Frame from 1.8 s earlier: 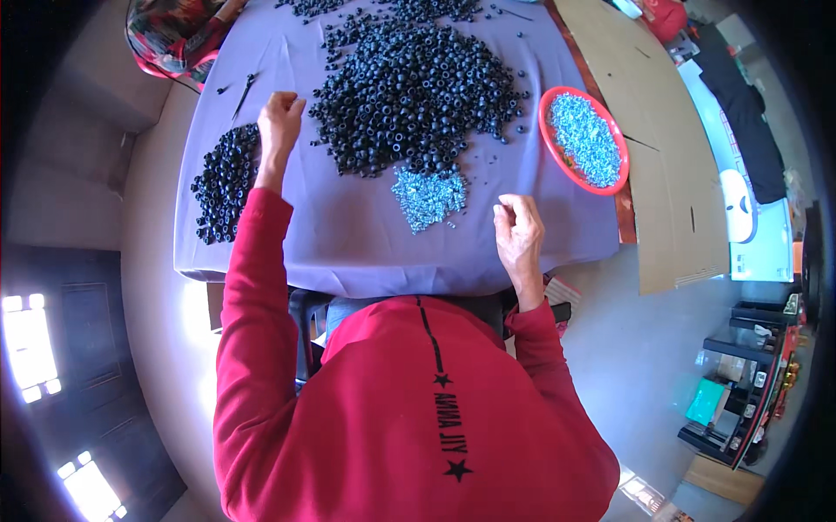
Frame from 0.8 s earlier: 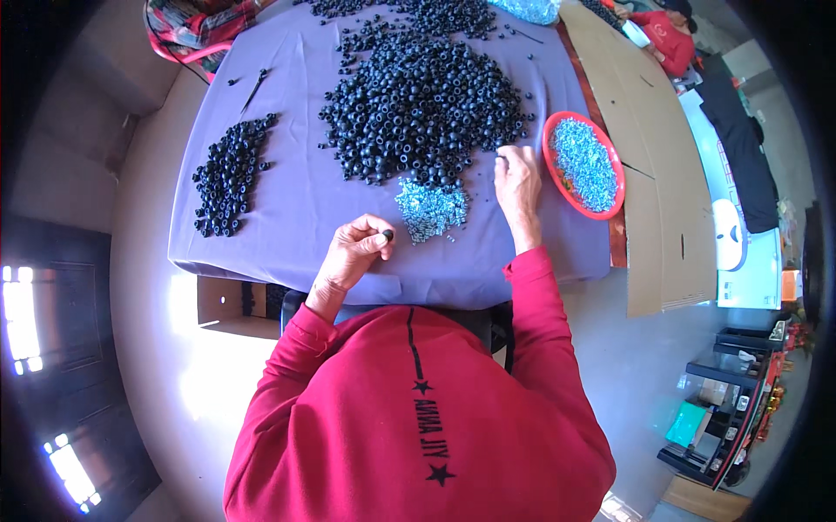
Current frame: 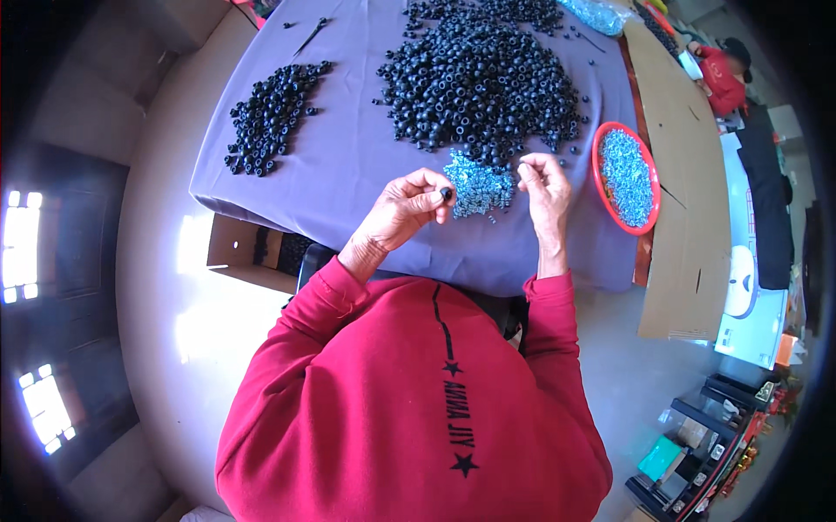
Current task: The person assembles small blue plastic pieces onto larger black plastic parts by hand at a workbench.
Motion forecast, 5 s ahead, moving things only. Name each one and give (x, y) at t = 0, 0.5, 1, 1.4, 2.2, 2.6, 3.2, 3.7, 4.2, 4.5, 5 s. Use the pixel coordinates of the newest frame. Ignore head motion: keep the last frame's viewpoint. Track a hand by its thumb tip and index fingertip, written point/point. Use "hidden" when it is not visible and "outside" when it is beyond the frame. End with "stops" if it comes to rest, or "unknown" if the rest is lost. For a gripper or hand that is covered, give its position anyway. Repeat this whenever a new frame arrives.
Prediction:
black plastic cap: (445, 193) (431, 193) (460, 215) (464, 225) (468, 209) (466, 209) (471, 206) (473, 210) (475, 213) (474, 214) (476, 224)
small black plastic plug: (521, 162) hidden hidden hidden hidden hidden (491, 210) (481, 210) hidden hidden hidden
small blue plastic piece: hidden (498, 222) (481, 217) hidden hidden hidden hidden hidden hidden hidden hidden
left hand: (439, 195)/(445, 190) (425, 194)/(434, 190) (456, 218)/(459, 211) (462, 231)/(466, 221) (460, 210)/(467, 204) stops
right hand: (524, 166)/(525, 163) (507, 224)/(512, 222) (486, 223)/(491, 221) (475, 231)/(485, 228) (508, 201)/(498, 212) (498, 205)/(488, 200) (498, 216)/(500, 207) (487, 217)/(490, 210) (488, 215)/(489, 206) (485, 220)/(486, 207) (473, 225)/(482, 218)

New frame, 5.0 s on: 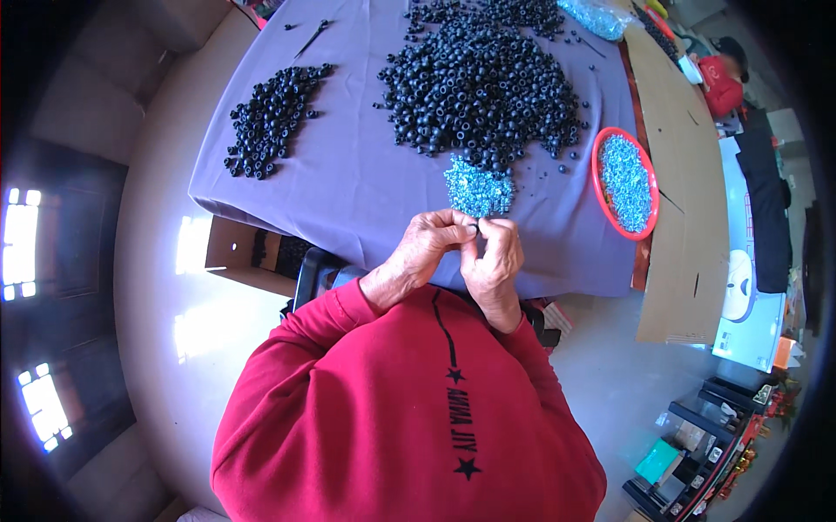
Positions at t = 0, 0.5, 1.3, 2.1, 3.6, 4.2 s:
black plastic cap: (475, 228) (463, 215) hidden hidden hidden hidden
left hand: (470, 226)/(474, 226) (452, 217)/(453, 212) (363, 114)/(368, 103) (335, 115)/(337, 108) (422, 190)/(430, 189) (427, 197)/(435, 193)
right hand: (473, 229)/(482, 223) (458, 227)/(475, 213) (505, 203)/(508, 196) (504, 204)/(508, 194) (511, 209)/(511, 193) (503, 198)/(506, 192)

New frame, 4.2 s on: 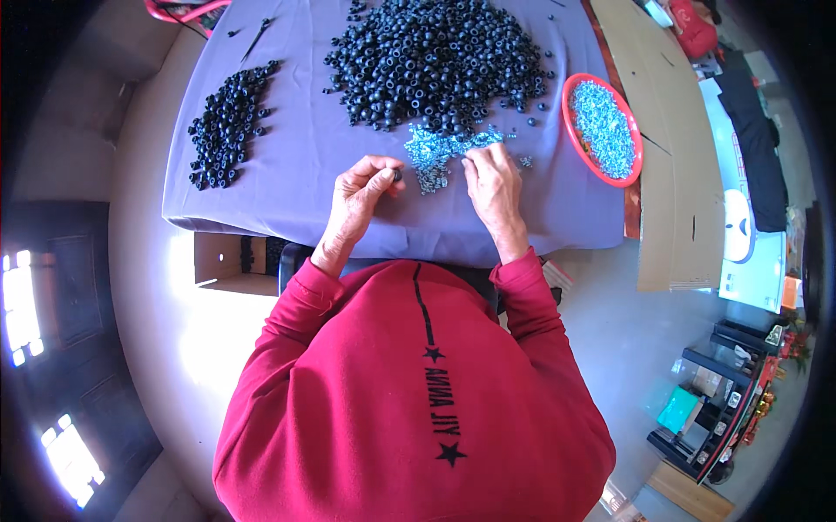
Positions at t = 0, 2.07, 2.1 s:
black plastic cap: (396, 175) (431, 206) (433, 205)
left hand: (390, 174)/(399, 169) (437, 217)/(432, 201) (437, 216)/(432, 201)
right hand: (472, 162)/(475, 156) (441, 198)/(447, 200) (441, 198)/(447, 201)

